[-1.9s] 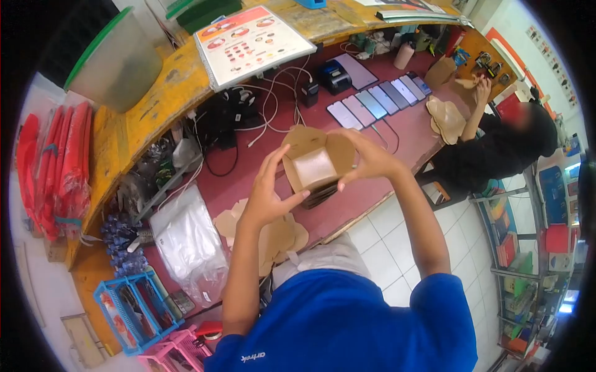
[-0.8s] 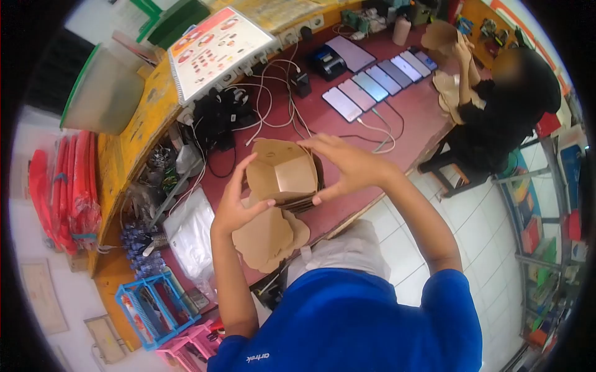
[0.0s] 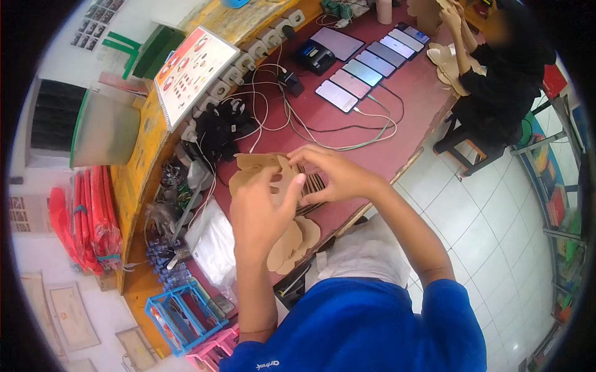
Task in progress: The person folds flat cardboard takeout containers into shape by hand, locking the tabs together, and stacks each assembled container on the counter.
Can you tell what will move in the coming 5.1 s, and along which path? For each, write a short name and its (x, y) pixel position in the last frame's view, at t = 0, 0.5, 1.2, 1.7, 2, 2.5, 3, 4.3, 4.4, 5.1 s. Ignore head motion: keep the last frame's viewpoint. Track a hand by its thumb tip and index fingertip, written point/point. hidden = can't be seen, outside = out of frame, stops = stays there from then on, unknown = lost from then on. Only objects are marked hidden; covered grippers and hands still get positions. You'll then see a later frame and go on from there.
assembled brown cardboard takeout container: (264, 174) (271, 175) (266, 185) (259, 192) (259, 191) (250, 196) (221, 217) (278, 190) (279, 183) (279, 186)
left hand: (296, 179)/(282, 175) (290, 181)/(285, 184) (242, 182)/(240, 170) (238, 193)/(234, 179) (236, 196)/(234, 182) (239, 204)/(234, 189) (281, 233)/(234, 203) (291, 222)/(253, 177) stops
right hand: (306, 206)/(290, 163) (311, 193)/(308, 180) (290, 203)/(282, 167) (286, 194)/(276, 160) (297, 185)/(303, 174) (278, 179)/(285, 177) (237, 230)/(235, 204) (273, 202)/(265, 187) (272, 206)/(264, 189) (291, 193)/(275, 192)

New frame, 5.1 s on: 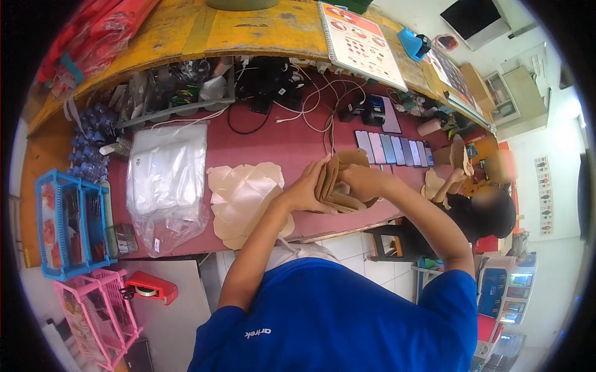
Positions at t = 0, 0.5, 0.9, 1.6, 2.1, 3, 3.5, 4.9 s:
die-cut cardboard container blank: (248, 202) (248, 202) (248, 202) (248, 202) (248, 202) (249, 204) (256, 200) (240, 219)
left hand: (333, 214)/(329, 155) (336, 209)/(338, 157) (335, 212)/(340, 159) (327, 217)/(328, 157) (251, 195)/(243, 176) (227, 205)/(219, 190) (230, 214)/(223, 195) (192, 210)/(175, 187)
right hand: (347, 192)/(330, 180) (349, 209)/(335, 194) (360, 184)/(352, 169) (345, 199)/(329, 184) (364, 239)/(356, 230) (278, 213)/(286, 207) (284, 221)/(290, 218) (285, 215)/(290, 200)

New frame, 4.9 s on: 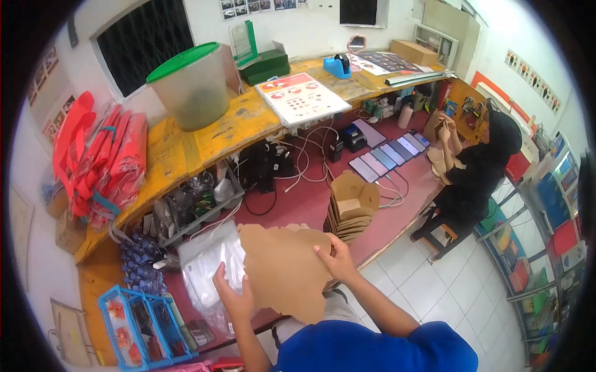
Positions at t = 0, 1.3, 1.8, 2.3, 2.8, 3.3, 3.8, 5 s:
die-cut cardboard container blank: (285, 270) (284, 249) (274, 273) (286, 284) (285, 287) (286, 279) (306, 277) (308, 266)
left hand: (245, 276)/(225, 263) (262, 277)/(257, 262) (261, 278)/(260, 267) (273, 285)/(275, 269) (274, 289)/(283, 281) (271, 280)/(272, 264) (286, 267)/(276, 255) (288, 236)/(290, 235)
right hand: (312, 247)/(311, 235) (304, 208)/(293, 184) (275, 259)/(262, 243) (286, 268)/(275, 248) (293, 275)/(282, 248) (291, 266)/(287, 256) (293, 264)/(295, 259) (306, 232)/(304, 230)

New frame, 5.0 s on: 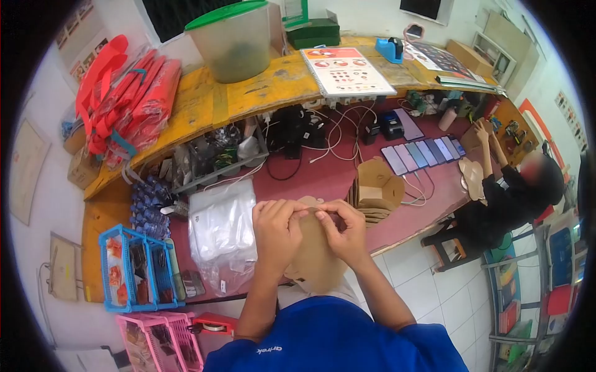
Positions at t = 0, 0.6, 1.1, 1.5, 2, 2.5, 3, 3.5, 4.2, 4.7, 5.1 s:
die-cut cardboard container blank: (313, 246) (307, 247) (297, 244) (300, 248) (295, 251) (292, 241) (295, 237) (295, 237) (289, 238) (279, 232) (290, 231)
left hand: (300, 211)/(302, 210) (295, 213)/(293, 210) (282, 226)/(288, 212) (287, 227)/(290, 211) (282, 228)/(288, 212) (283, 223)/(288, 210) (284, 223)/(290, 211) (286, 222)/(292, 212) (284, 224)/(286, 211) (257, 219)/(264, 211) (252, 234)/(228, 220)
right hand: (319, 211)/(318, 208) (316, 211)/(317, 211) (315, 215)/(318, 209) (326, 223)/(317, 218) (329, 232)/(311, 224) (322, 230)/(308, 227) (314, 224)/(312, 211) (312, 217)/(311, 213) (304, 217)/(308, 209) (294, 264)/(297, 248) (330, 241)/(329, 237)

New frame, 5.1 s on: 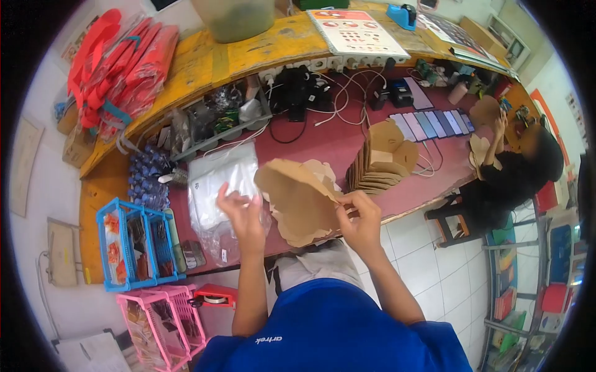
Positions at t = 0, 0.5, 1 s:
die-cut cardboard container blank: (296, 193) (307, 203) (328, 226)
left hand: (254, 198)/(228, 183) (307, 207)/(315, 200) (315, 225)/(318, 220)
right hand: (340, 206)/(339, 201) (336, 220)/(337, 213) (328, 242)/(323, 224)

